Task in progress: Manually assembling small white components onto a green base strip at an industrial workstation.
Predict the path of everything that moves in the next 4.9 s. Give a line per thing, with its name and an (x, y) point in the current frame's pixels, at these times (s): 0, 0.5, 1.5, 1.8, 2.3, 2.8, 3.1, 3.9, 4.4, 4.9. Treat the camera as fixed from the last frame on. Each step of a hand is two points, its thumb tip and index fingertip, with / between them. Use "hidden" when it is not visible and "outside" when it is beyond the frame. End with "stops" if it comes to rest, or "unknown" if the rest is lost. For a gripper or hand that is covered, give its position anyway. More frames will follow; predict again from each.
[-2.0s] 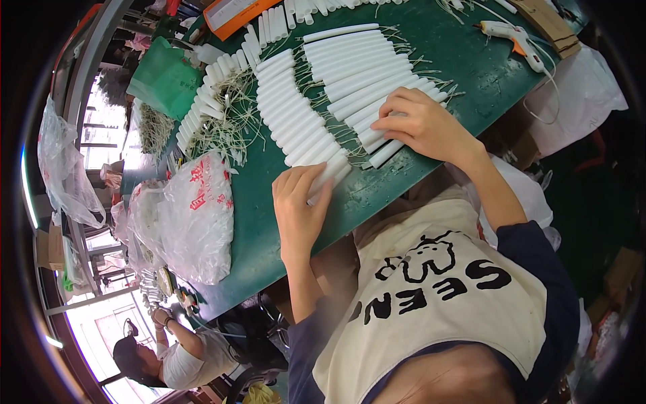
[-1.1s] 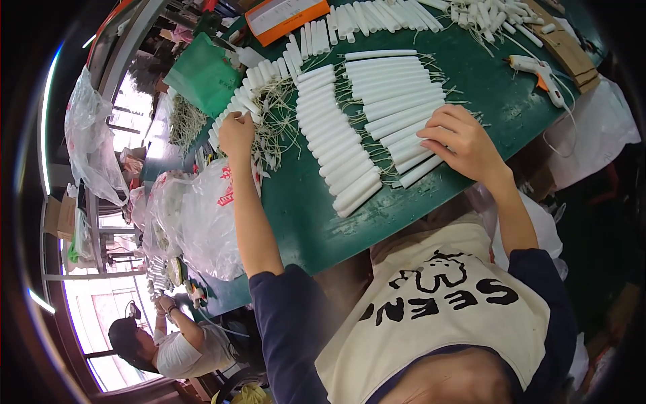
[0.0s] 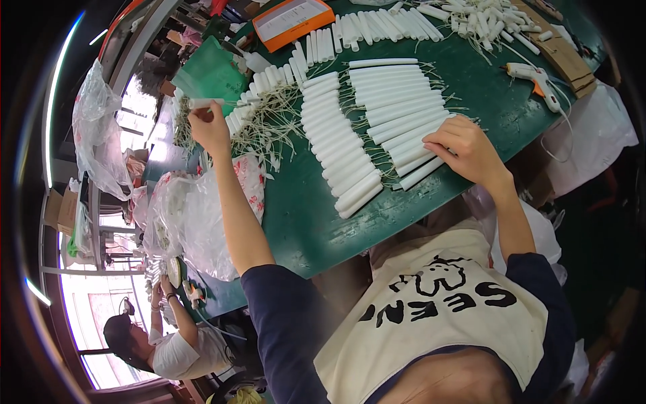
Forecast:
short white tube with wires: (205, 103) (200, 120) (196, 96) (280, 114) (342, 168) (356, 175) (354, 178) hidden hidden hidden
left hand: (216, 100)/(207, 104) (204, 115)/(208, 119) (210, 89)/(195, 86) (286, 122)/(259, 100) (346, 172)/(342, 157) (351, 179)/(354, 167) (350, 184)/(350, 172) (392, 131)/(392, 130) (384, 140)/(383, 140) (382, 141)/(383, 144)
right hand: (432, 146)/(433, 141) (433, 146)/(433, 140) (417, 143)/(409, 120) (399, 133)/(408, 64) (434, 108)/(426, 90) (423, 117)/(423, 110) (419, 116)/(417, 109) (408, 78)/(410, 71) (402, 44)/(392, 33) (406, 39)/(402, 33)

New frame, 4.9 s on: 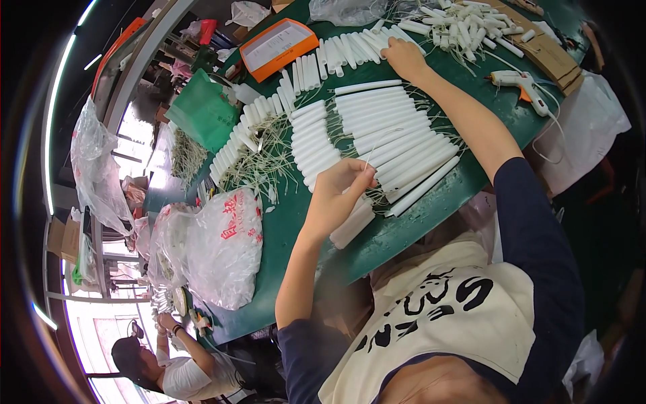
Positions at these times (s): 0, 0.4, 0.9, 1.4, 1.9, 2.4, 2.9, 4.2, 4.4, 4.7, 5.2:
long white tube: (389, 42) (408, 37) (441, 115) (440, 121) (443, 124) (438, 123) (423, 135) (420, 143) stops
left hand: (370, 171)/(371, 172) (366, 156)/(372, 155) (365, 143)/(370, 142) (359, 144)/(364, 141) (385, 162)/(380, 147) (393, 191)/(387, 179) (392, 191)/(387, 175) (378, 181)/(374, 174) (374, 178)/(371, 170) (391, 183)/(380, 177) (399, 190)/(391, 187)
right hand: (390, 57)/(385, 51) (403, 18)/(405, 11) (432, 124)/(424, 110) (432, 134)/(426, 121) (414, 144)/(409, 127) (411, 145)/(405, 129) (401, 159)/(392, 145) (403, 162)/(393, 151) stops

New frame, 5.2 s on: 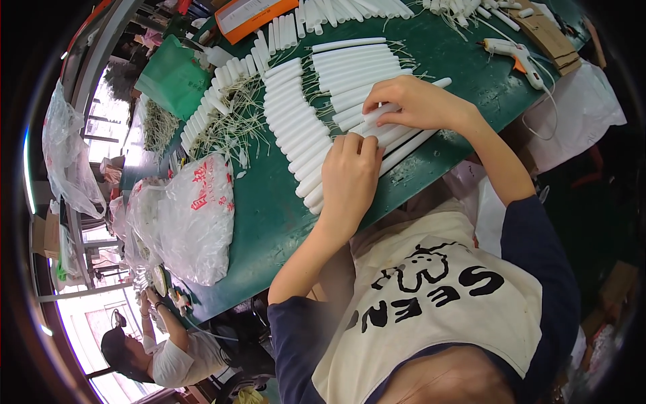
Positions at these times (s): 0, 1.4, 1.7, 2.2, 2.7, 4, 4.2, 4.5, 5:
long white tube: (403, 105) (399, 115) (399, 116) (397, 114) (397, 119) (393, 115) (392, 117) (395, 117) (398, 120)
left hand: (380, 151)/(371, 148) (343, 153)/(342, 146) (342, 154)/(341, 147) (339, 150)/(339, 141) (340, 154)/(342, 144) (332, 154)/(329, 147) (335, 152)/(332, 144) (341, 157)/(334, 140) (340, 180)/(329, 158)
right hand: (382, 121)/(371, 108) (373, 134)/(366, 119) (371, 137)/(360, 122) (373, 137)/(363, 122) (369, 139)/(364, 129) (372, 140)/(362, 128) (373, 141)/(362, 129) (375, 140)/(365, 127) (372, 145)/(364, 134)

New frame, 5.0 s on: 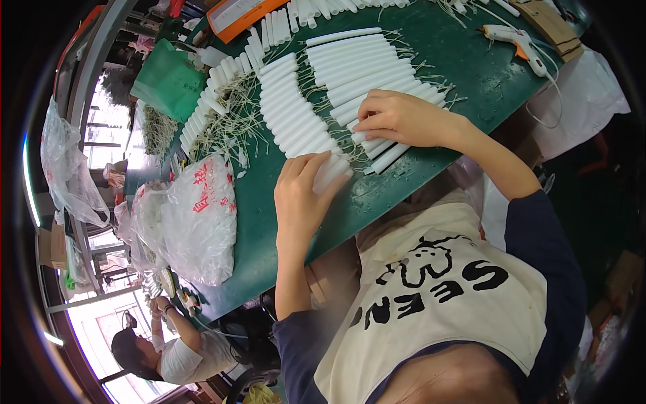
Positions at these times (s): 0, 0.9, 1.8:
white tube: hidden (281, 45) (295, 28)
left hand: (340, 177)/(328, 155) (302, 46)/(296, 43) (285, 40)/(283, 36)
right hand: (372, 139)/(362, 128) (387, 123)/(384, 107) (384, 84)/(378, 65)

